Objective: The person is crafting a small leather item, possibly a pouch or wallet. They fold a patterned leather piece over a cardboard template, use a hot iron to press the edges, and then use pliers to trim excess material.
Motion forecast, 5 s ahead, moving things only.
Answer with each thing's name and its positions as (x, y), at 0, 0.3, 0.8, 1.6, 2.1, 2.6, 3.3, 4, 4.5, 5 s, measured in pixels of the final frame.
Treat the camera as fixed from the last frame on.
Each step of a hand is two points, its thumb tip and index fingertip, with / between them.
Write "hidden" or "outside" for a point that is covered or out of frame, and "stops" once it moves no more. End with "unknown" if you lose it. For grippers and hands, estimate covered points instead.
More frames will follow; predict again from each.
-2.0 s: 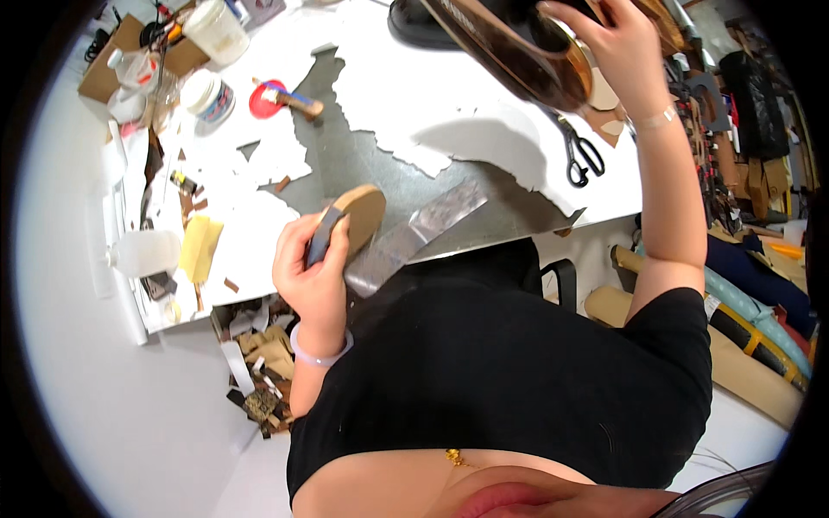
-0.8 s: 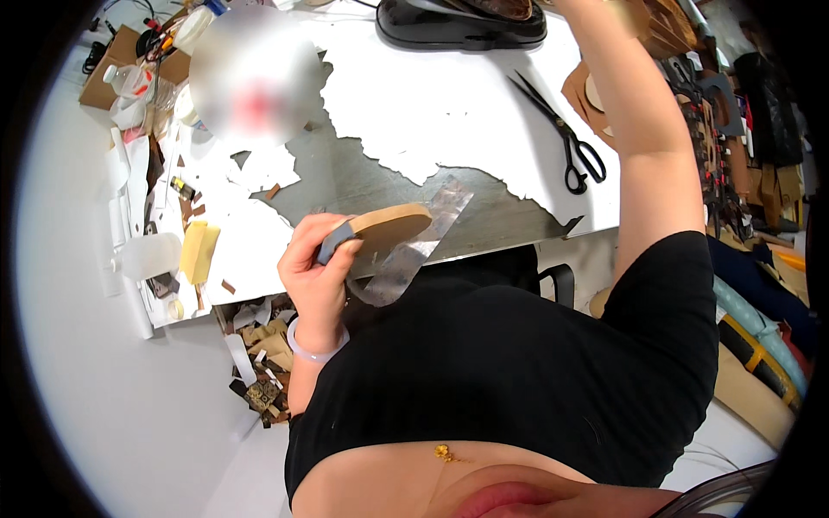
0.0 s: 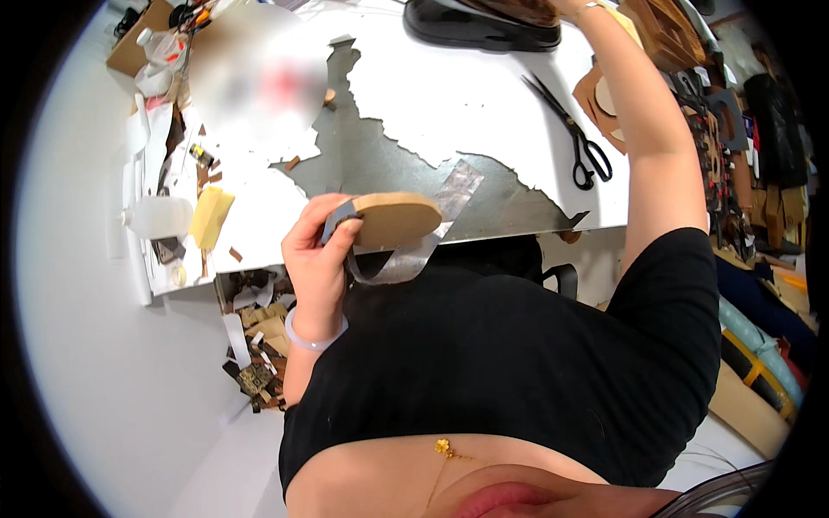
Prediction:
thick round cardboard template: (389, 220) (390, 214) (418, 215) (415, 238) (418, 236) (422, 234) (428, 230) (423, 210) (411, 197) (422, 194)
gray patterned fabric strip: (417, 254) (403, 255) (381, 228) (380, 260) (383, 260) (389, 255) (400, 246) (406, 239) (404, 225) (412, 232)
left hand: (358, 224)/(351, 204) (373, 223)/(364, 200) (363, 218)/(343, 171) (368, 257)/(361, 227) (372, 243)/(382, 231) (375, 235)/(388, 223) (373, 235)/(402, 226) (394, 229)/(394, 205) (385, 209)/(386, 190) (412, 205)/(409, 172)
right hand: outside (471, 64)/(460, 17) (438, 220)/(429, 199) (434, 240)/(422, 218) (439, 239)/(426, 218) unknown

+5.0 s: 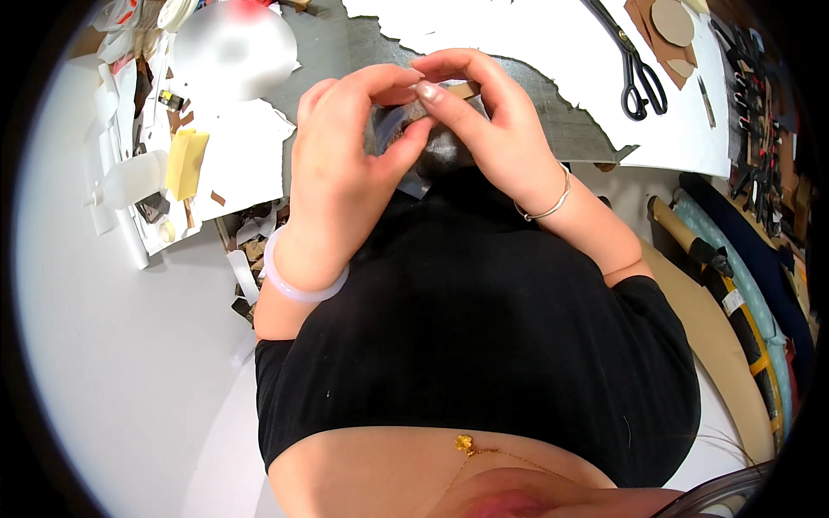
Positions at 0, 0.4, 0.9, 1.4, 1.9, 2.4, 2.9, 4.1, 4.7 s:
thick round cardboard template: (430, 106) (430, 109) (429, 109) (426, 105) (414, 112) (412, 115) (417, 116) (420, 119) (397, 130)
gray patterned fabric strip: (417, 158) (421, 160) (423, 160) (425, 152) (439, 151) (440, 152) (452, 153) (435, 177) (395, 175)
left hand: (417, 121)/(410, 77) (416, 124)/(406, 96) (403, 129)/(402, 100) (401, 121)/(399, 97) (407, 128)/(406, 102) (413, 127)/(409, 101) (420, 125)/(421, 98) (415, 133)/(406, 106) (376, 151)/(359, 126)
right hand: (422, 98)/(420, 68) (429, 94)/(421, 78) (428, 95)/(424, 75) (438, 94)/(430, 76) (458, 100)/(445, 72) (448, 114)/(445, 91) (461, 115)/(462, 97) (444, 119)/(442, 101) (411, 142)/(400, 120)

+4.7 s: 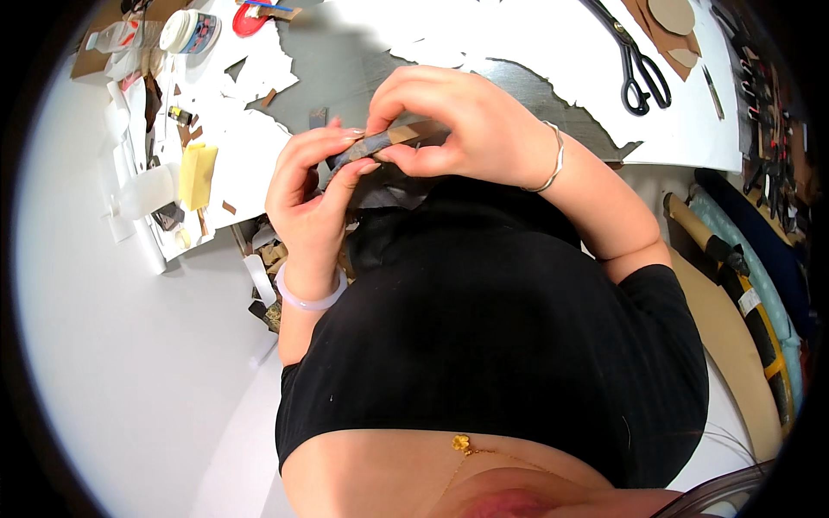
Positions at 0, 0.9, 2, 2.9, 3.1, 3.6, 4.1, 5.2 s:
thick round cardboard template: (386, 140) (375, 149) (380, 142) (389, 133) (389, 135) (358, 139) (290, 155) (283, 160)
gray patterned fabric strip: (386, 184) (363, 181) (371, 171) (388, 172) (391, 176) (398, 179) (364, 203) (276, 177)
left hand: (369, 161)/(349, 138) (353, 169)/(343, 154) (347, 160)/(338, 141) (385, 153)/(376, 129) (388, 153)/(377, 130) (361, 152)/(349, 132) (299, 157)/(283, 146) (292, 165)/(273, 153)
right hand: (400, 152)/(388, 130) (385, 156)/(366, 139) (403, 145)/(363, 132) (416, 140)/(397, 111) (419, 140)/(402, 105) (429, 69)/(407, 24) unknown

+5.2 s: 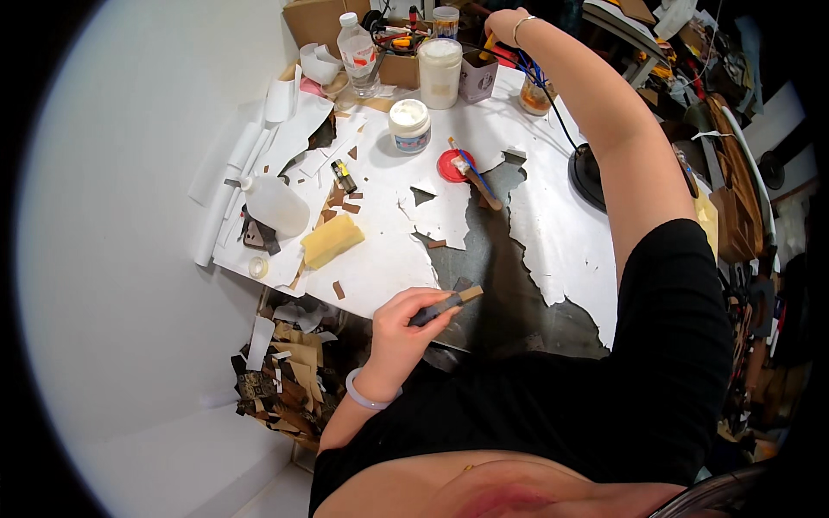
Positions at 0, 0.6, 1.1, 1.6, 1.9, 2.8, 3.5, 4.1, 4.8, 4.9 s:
thick round cardboard template: (448, 304) (445, 299) (449, 298) (449, 300) (451, 299) (393, 314) stops
gray patterned fabric strip: (434, 311) (429, 306) (432, 304) (434, 306) (436, 304) (379, 322) stops
yellow-handled mini iron: (490, 45) (496, 15) outside (493, 25) (500, 29) (425, 199) (408, 211) (396, 231) (399, 236) (398, 237)
left hand: (451, 311)/(446, 295) (446, 306)/(441, 293) (447, 303)/(442, 290) (451, 306)/(443, 292) (450, 304)/(446, 291) (393, 317)/(383, 307) (386, 313)/(376, 305) (388, 314)/(377, 303) (390, 320)/(383, 306) (390, 321)/(384, 307)
right hand: (497, 42)/(492, 35) (497, 24)/(505, 2) outside (494, 39)/(500, 18) (501, 38)/(511, 19) (449, 179)/(444, 171) (420, 207)/(412, 198) (411, 227)/(416, 221) (424, 237)/(417, 234) (420, 240)/(416, 234)

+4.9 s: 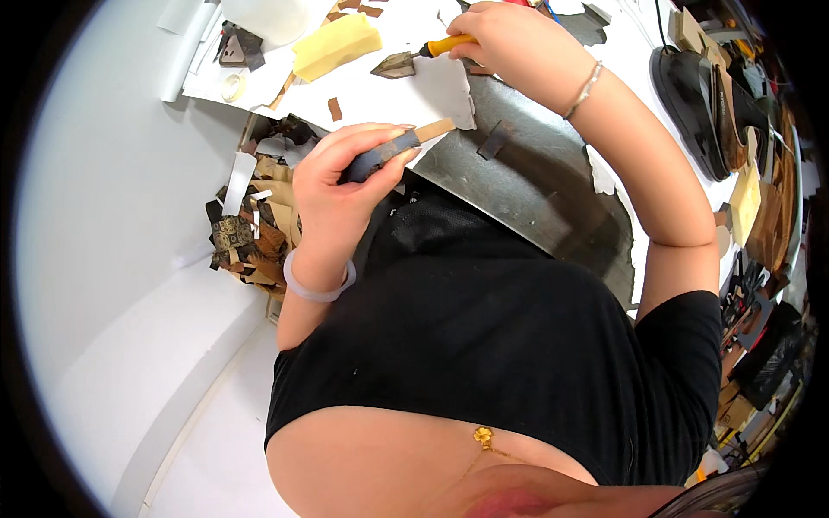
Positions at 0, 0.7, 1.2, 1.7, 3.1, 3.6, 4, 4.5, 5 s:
gray patterned fabric strip: (381, 153) (373, 153) (373, 150) (378, 141) (380, 140) (383, 135) stops
yellow-handled mini iron: (431, 49) (431, 42) (431, 42) (431, 42) (436, 55) (439, 55) (491, 29) (524, 85) (527, 93)
left hand: (401, 157)/(397, 135) (401, 156)/(395, 128) (397, 153)/(396, 123) (399, 145)/(397, 118) (399, 146)/(400, 121) (400, 143)/(401, 119) (408, 137)/(411, 112) stops
right hand: (463, 59)/(457, 51) (439, 149)/(410, 133) (434, 146)/(406, 132) (443, 138)/(415, 120) (478, 61)/(468, 58) (478, 65)/(472, 44) (531, 30)/(537, 26) (570, 93)/(574, 45) (573, 99)/(577, 47)

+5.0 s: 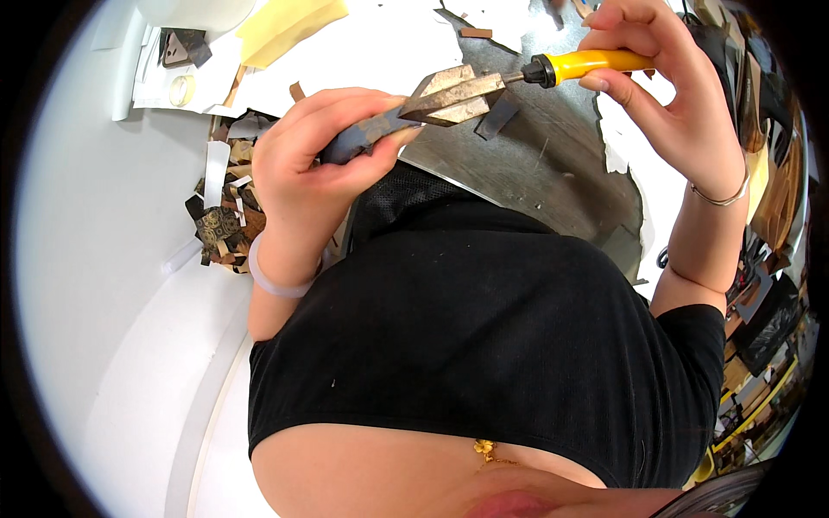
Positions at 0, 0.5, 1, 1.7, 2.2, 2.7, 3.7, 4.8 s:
thick round cardboard template: (389, 124) (393, 125) (395, 127) (396, 127) (394, 125) (396, 126) (367, 135) (372, 127)
gray patterned fabric strip: (363, 135) (372, 134) (374, 136) (375, 135) (374, 134) (376, 135) (334, 154) (333, 135)
yellow-handled mini iron: (540, 71) (567, 74) (556, 76) (563, 83) (562, 82) (561, 75) (438, 22) (407, 14)
left hand: (395, 130)/(389, 100) (397, 133)/(394, 101) (402, 135)/(394, 105) (400, 134)/(395, 103) (399, 134)/(394, 103) (402, 134)/(394, 103) (357, 151)/(341, 123) (372, 154)/(337, 95)
right hand: (598, 82)/(606, 17) (611, 89)/(631, 31) (607, 90)/(626, 33) (604, 100)/(627, 32) (612, 98)/(629, 33) (606, 98)/(631, 27) (481, 19)/outside (412, 128)/(396, 99)

